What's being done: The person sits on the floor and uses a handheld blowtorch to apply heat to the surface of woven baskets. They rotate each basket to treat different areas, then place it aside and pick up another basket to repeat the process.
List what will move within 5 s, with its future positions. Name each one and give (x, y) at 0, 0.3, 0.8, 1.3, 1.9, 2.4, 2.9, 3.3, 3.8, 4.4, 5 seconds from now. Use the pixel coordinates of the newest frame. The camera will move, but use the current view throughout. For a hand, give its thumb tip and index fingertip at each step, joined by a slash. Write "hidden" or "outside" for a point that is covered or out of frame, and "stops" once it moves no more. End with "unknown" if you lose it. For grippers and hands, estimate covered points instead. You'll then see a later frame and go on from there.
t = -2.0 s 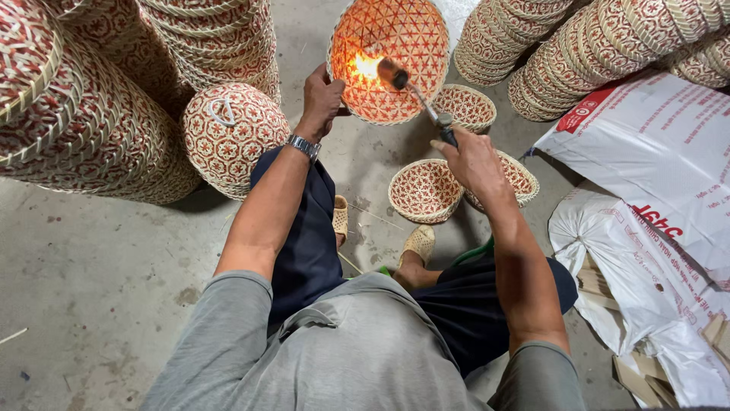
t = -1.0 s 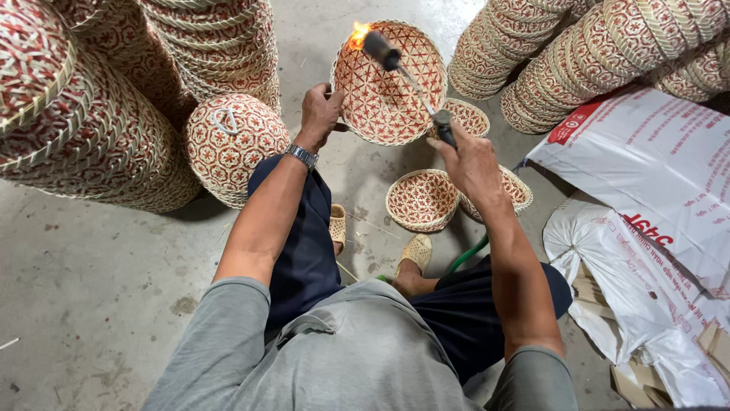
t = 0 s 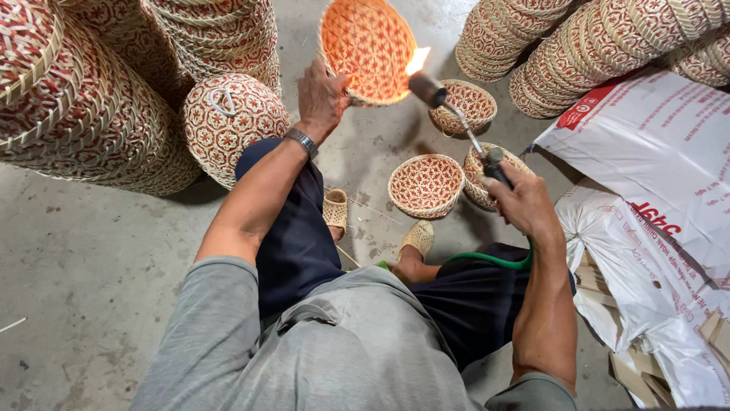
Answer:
gas blowtorch with green hose: (465, 128) (458, 129) (451, 123) (465, 121) (465, 130) (468, 128) (460, 132) (441, 144) (458, 135) (455, 118) (432, 127)
red and cream woven basket: (367, 49) (360, 30) (352, 72) (353, 86) (338, 65) (339, 64) (338, 54) (336, 53) (341, 50) (354, 58) (352, 54)
left hand: (352, 102)/(343, 87) (352, 87)/(336, 74) (349, 71)/(332, 79) (312, 49)/(315, 76) (272, 36)/(291, 46) (270, 36)/(296, 39) (270, 43)/(297, 39) (270, 46)/(292, 48) (281, 34)/(290, 65) (316, 52)/(331, 64) (314, 52)/(331, 50)
right hand: (483, 180)/(486, 178) (471, 174)/(479, 183) (468, 168)/(473, 174) (485, 171)/(485, 179) (488, 182)/(487, 191) (489, 177)/(486, 183) (478, 177)/(479, 189) (464, 186)/(466, 196) (480, 179)/(480, 187) (472, 162)/(476, 173) (452, 170)/(463, 182)

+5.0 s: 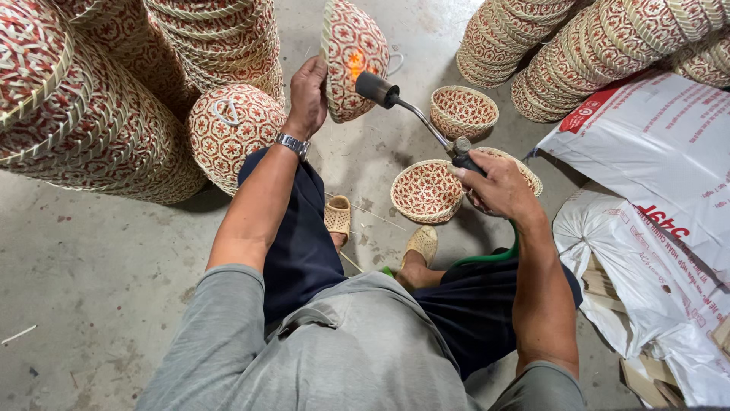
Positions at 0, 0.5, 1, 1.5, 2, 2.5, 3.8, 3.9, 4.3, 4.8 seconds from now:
gas blowtorch with green hose: (433, 129) (429, 143) (440, 147) (489, 130) (479, 112) (461, 111) (471, 78) (471, 79) (426, 129) (422, 131)
red and cream woven basket: (355, 59) (343, 64) (345, 57) (363, 67) (370, 87) (321, 43) (411, 151) (410, 154) (397, 90) (382, 65)
left hand: (318, 58)/(334, 56) (299, 58)/(310, 47) (289, 53)/(305, 46) (304, 51)/(315, 50) (366, 102)/(368, 82) (351, 102)/(360, 95) (382, 123)/(363, 87) (369, 131)/(364, 124) (354, 112)/(357, 106) (349, 105)/(335, 83)
right hand: (455, 171)/(466, 183) (454, 184)/(463, 193) (467, 186)/(474, 200) (510, 169)/(508, 180) (500, 154)/(508, 167) (483, 156)/(490, 161) (465, 138)/(481, 142) (465, 139)/(480, 140) (451, 169)/(454, 165) (438, 171)/(451, 175)

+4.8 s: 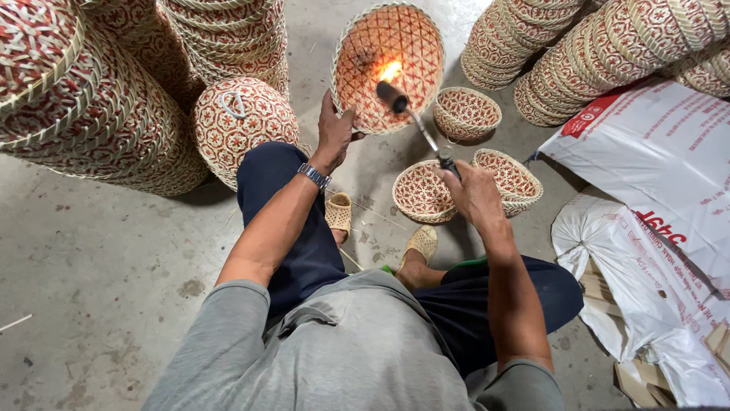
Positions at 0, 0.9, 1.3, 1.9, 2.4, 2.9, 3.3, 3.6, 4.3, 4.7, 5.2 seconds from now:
gas blowtorch with green hose: (425, 135) (448, 139) (469, 132) (487, 126) (484, 129) (489, 121) (496, 129) (487, 130) (494, 127) (469, 144) (488, 127)
red and cream woven basket: (388, 69) (359, 55) (363, 53) (367, 54) (366, 56) (366, 58) (375, 56) (357, 66) (371, 86) (350, 50) (261, 96)
left hand: (354, 106)/(340, 85) (340, 97)/(316, 82) (330, 80)/(320, 75) (323, 47)/(317, 55) (326, 25)/(312, 40) (334, 14)/(329, 9) (351, 5)/outside (372, 37)/(373, 8) (337, 51)/(345, 50) (290, 47)/(302, 35) (200, 134)/(202, 113)
right hand: (441, 174)/(454, 179) (458, 181)/(465, 185) (484, 171)/(489, 171) (501, 166)/(503, 185) (502, 167)/(498, 183) (511, 162)/(504, 179) (517, 172)/(511, 190) (515, 175)/(503, 182) (517, 166)/(507, 179) (494, 184)/(492, 200) (497, 166)/(492, 179)

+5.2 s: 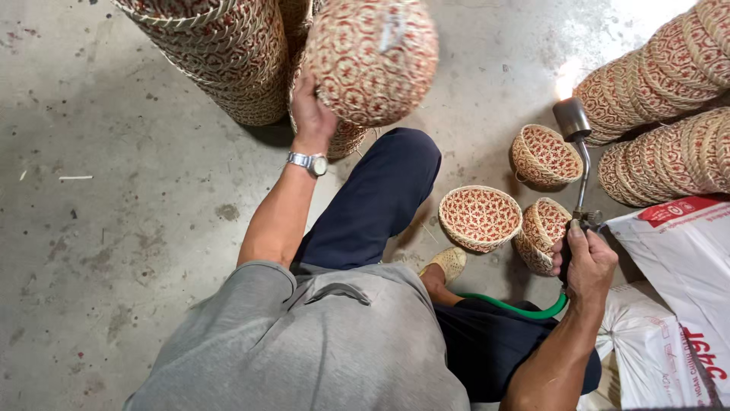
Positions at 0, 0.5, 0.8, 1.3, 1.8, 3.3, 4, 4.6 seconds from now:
gas blowtorch with green hose: (585, 183) (572, 176) (574, 176) (614, 176) (675, 189) (550, 168) (571, 155) (558, 123)
red and cream woven basket: (371, 59) (340, 73) (339, 77) (339, 81) (349, 67) stops
red and cream woven basket: (480, 217) (480, 217) (480, 217) (480, 217) (480, 217) (495, 39) (497, 42) (519, 50)
left hand: (307, 71)/(316, 53) (286, 86)/(297, 79) (341, 81)/(296, 52) (374, 95)/(327, 46) (499, 195)/(492, 171) (460, 55)/(450, 28) (451, 58)/(449, 21) (461, 70)/(464, 28)
right hand: (575, 224)/(563, 235) (565, 223)/(553, 232) (565, 222)/(553, 232) (595, 221)/(581, 235) (626, 228)/(619, 237) (542, 213)/(543, 227) (563, 200)/(568, 210) (544, 162)/(548, 180)

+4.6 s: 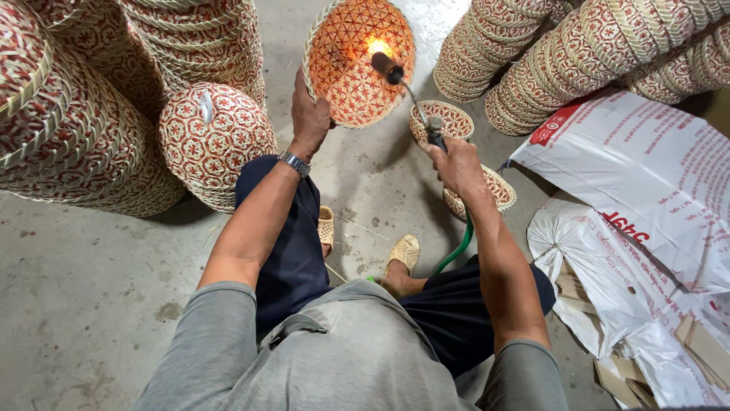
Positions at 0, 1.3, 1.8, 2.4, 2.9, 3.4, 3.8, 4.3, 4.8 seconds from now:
gas blowtorch with green hose: (419, 110) (455, 124) (450, 119) (412, 124) (471, 132) (443, 139) (449, 141) (462, 135) (429, 155)
red and cream woven basket: (359, 62) (346, 67) (357, 96) (369, 101) (391, 156) (357, 89) (342, 81) (341, 74) (333, 66)
left hand: (320, 98)/(303, 63) (297, 92)/(292, 72) (310, 94)/(309, 84) (325, 107)/(311, 70) (348, 158)/(349, 156) (332, 90)/(327, 93) (289, 61)/(300, 75) (274, 60)/(301, 56) (273, 67)/(300, 59)
right hand: (424, 146)/(436, 158) (469, 168)/(470, 183) (460, 159)/(464, 176) (423, 165)/(438, 173) (475, 175)/(478, 191) (460, 191)/(459, 197) (469, 191)/(470, 206) (479, 184)/(474, 194) (450, 198)/(451, 210)

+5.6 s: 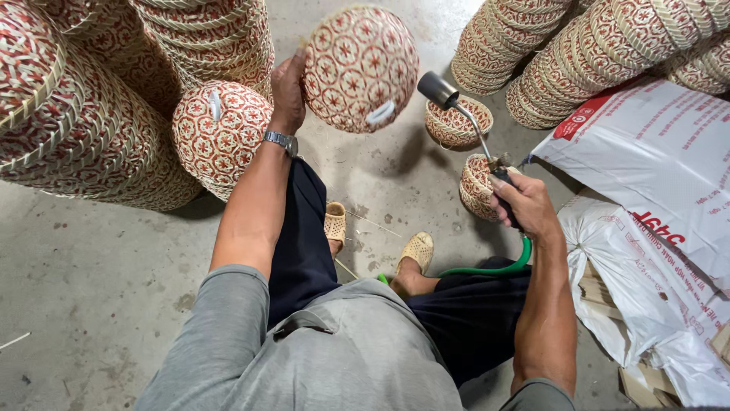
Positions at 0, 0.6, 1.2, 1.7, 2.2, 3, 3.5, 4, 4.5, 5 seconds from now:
gas blowtorch with green hose: (478, 132) (449, 123) (430, 129) (444, 125) (445, 137) (451, 131) (498, 125) (459, 126) (483, 116) (479, 86)
red and cream woven basket: (360, 69) (370, 73) (357, 62) (343, 57) (344, 49) (364, 68) (368, 62) (373, 70) (377, 52) (401, 67)
left hand: (298, 49)/(305, 70) (338, 69)/(347, 77) (323, 67)/(336, 65) (298, 65)/(306, 53) (291, 53)/(297, 38) (324, 59)/(333, 54) (308, 61)/(321, 45) (350, 72)/(358, 66) (376, 112)/(381, 115) (384, 142)/(392, 133)
right hand: (494, 179)/(491, 194) (474, 170)/(481, 187) (451, 172)/(467, 176) (457, 168)/(469, 173) (469, 178)/(474, 196) (482, 174)/(488, 187) (517, 166)/(517, 180) (484, 168)/(488, 184) (501, 160)/(503, 171) (479, 138)/(487, 150)

